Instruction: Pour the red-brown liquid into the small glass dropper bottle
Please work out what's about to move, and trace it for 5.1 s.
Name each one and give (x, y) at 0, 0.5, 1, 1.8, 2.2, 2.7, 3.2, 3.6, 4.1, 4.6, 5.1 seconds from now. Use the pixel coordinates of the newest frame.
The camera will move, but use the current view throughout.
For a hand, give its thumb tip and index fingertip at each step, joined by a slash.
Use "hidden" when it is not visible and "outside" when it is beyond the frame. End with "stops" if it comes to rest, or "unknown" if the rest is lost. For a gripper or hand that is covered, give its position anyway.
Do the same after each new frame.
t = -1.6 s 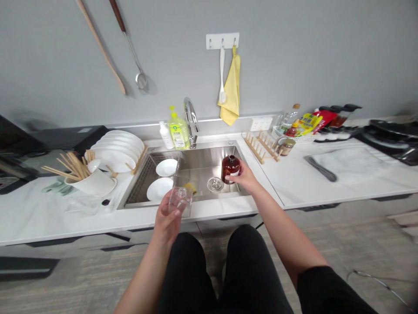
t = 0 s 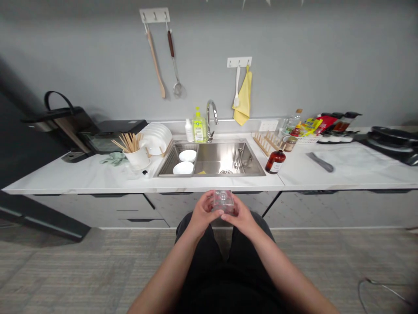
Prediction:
small clear square bottle: (223, 202) (234, 203) (233, 204) (230, 220) (231, 224) (233, 229) (232, 227) (232, 228) (233, 230) (233, 228) (235, 232)
white dropper top: (134, 175) hidden hidden (212, 215) (212, 218) (225, 225) (225, 224) (224, 225) (224, 226) (224, 224) (227, 230)
left hand: (224, 213)/(217, 194) (150, 176)/(143, 174) (152, 175)/(145, 174) (211, 218)/(214, 214) (210, 222)/(214, 218) (225, 225)/(231, 216) (221, 234)/(232, 215) (225, 233)/(231, 217) (222, 229)/(230, 221) (225, 229)/(226, 214) (226, 233)/(229, 231)
right hand: (220, 217)/(221, 195) (232, 214)/(234, 200) (232, 214)/(235, 198) (230, 233)/(234, 211) (231, 236)/(236, 213) (228, 240)/(232, 217) (229, 239)/(233, 218) (229, 241)/(232, 218) (230, 241)/(232, 218) (230, 240)/(233, 217) (233, 248)/(231, 221)

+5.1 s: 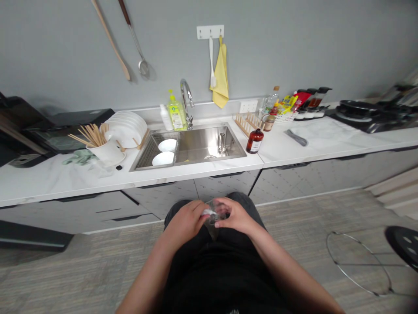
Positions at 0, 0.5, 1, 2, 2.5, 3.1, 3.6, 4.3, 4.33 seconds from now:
red-brown bottle with white label: (255, 141) (255, 141) (255, 141) (255, 141) (255, 141) (255, 141) (255, 141) (247, 152) (246, 152)
small clear square bottle: (216, 212) (204, 198) (98, 183) (94, 175) stops
white dropper top: (208, 212) (198, 193) (91, 179) (86, 170) stops
left hand: (207, 215)/(210, 212) (204, 207)/(197, 188) (112, 182)/(88, 185) (110, 177)/(82, 177) (178, 156)/(171, 164) (139, 161)/(140, 168) (139, 163)/(134, 172) (125, 166)/(117, 161) (126, 166)/(118, 162)
right hand: (214, 227)/(213, 202) (208, 211)/(209, 185) (224, 160)/(224, 161) (223, 159)/(224, 161) (220, 153)/(229, 159) (220, 154)/(233, 158) (248, 145)/(268, 138) (238, 155)/(249, 147) (237, 156)/(248, 148)

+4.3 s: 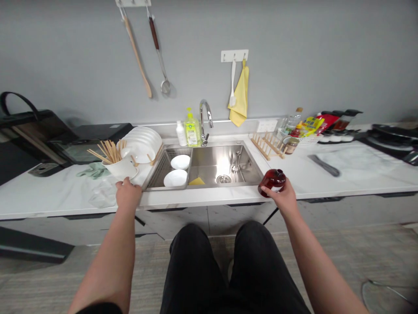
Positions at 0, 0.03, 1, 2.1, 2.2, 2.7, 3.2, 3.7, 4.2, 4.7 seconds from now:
red-brown bottle with white label: (272, 183) (271, 184) (237, 230) (243, 258) (242, 260) (245, 263) (248, 268) (245, 256) (188, 213) (122, 185)
small black bottle cap: hidden hidden (229, 215) (241, 251) (238, 248) (241, 251) (237, 248) (236, 234) (177, 200) (113, 179)
left hand: (137, 186)/(129, 179) (137, 186)/(130, 180) (234, 219)/(223, 216) (244, 259)/(244, 236) (240, 255)/(236, 227) (237, 251)/(231, 226) (240, 248)/(237, 232) (241, 256)/(233, 220) (189, 212)/(176, 196) (129, 185)/(110, 182)
right hand: (261, 186)/(273, 177) (261, 188)/(272, 178) (228, 244)/(232, 214) (229, 272)/(232, 235) (229, 275)/(232, 236) (230, 274)/(235, 235) (232, 278)/(234, 235) (230, 262)/(232, 229) (230, 208)/(229, 192) (236, 183)/(237, 182)

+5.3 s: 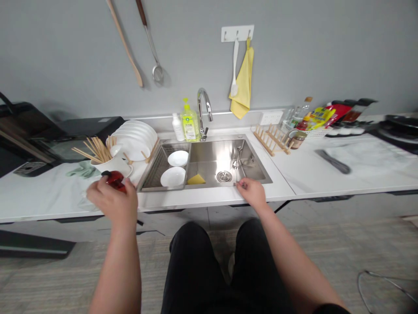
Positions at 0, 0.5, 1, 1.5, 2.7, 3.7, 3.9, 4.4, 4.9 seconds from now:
red-brown bottle with white label: (116, 182) (121, 189) (121, 189) (118, 190) (230, 188) stops
small black bottle cap: (106, 174) (105, 175) hidden hidden (224, 180) (226, 181) stops
left hand: (132, 181)/(114, 175) (178, 182)/(169, 192) (125, 171)/(122, 167) (114, 174)/(105, 176) (231, 176)/(229, 175) (236, 177)/(227, 172) stops
right hand: (237, 184)/(241, 188) (245, 186)/(254, 189) (242, 185)/(251, 192) (241, 185)/(249, 192) (223, 197)/(221, 178) (222, 197)/(221, 184) stops

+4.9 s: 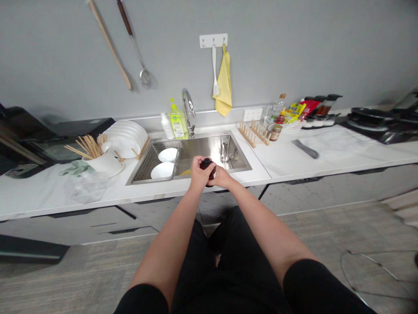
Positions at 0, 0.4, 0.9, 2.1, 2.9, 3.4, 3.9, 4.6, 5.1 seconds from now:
small clear square bottle: (88, 189) (88, 189) (88, 189) (88, 189) (88, 189) (85, 186) (125, 196) (207, 217) (202, 230)
white dropper top: (80, 184) (80, 184) (80, 184) (80, 184) (80, 184) (78, 184) (117, 193) (200, 211) (195, 230)
small black bottle cap: (206, 163) (206, 162) (190, 148) (128, 181) (122, 177) stops
left hand: (214, 163)/(206, 160) (213, 162)/(207, 158) (196, 149)/(194, 148) (126, 177)/(122, 177) (121, 178)/(116, 176) (103, 188)/(76, 191) unknown
right hand: (206, 182)/(205, 172) (206, 183)/(206, 172) (205, 183)/(204, 169) (205, 183)/(205, 170) (205, 182)/(205, 166) (204, 184)/(205, 166) (206, 185)/(211, 159) (209, 236)/(208, 205) (204, 248)/(202, 221)

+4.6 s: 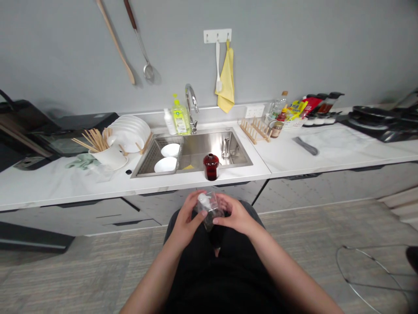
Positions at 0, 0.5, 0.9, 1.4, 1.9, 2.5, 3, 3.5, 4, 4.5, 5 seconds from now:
small clear square bottle: (210, 207) (206, 218) (208, 218) (209, 218) (209, 220) (209, 221) (208, 221) (209, 216) (208, 211) (206, 217) (208, 218)
white dropper top: (204, 201) (199, 216) (199, 215) (201, 212) (200, 215) (199, 213) (194, 215) (200, 209) (192, 196) (194, 202) (193, 200)
left hand: (207, 211)/(207, 196) (209, 221)/(201, 210) (209, 218)/(206, 204) (205, 217)/(200, 198) (207, 222)/(197, 197) (206, 217)/(195, 196) (204, 212)/(200, 206) (202, 213)/(198, 201) (194, 199)/(190, 187) stops
right hand: (212, 224)/(210, 196) (207, 235)/(205, 210) (207, 236)/(206, 210) (208, 232)/(209, 207) (208, 234)/(207, 211) (208, 235)/(208, 211) (207, 237)/(206, 211) (207, 232)/(209, 207) (208, 224)/(212, 202) (205, 232)/(208, 208) (208, 230)/(210, 207)

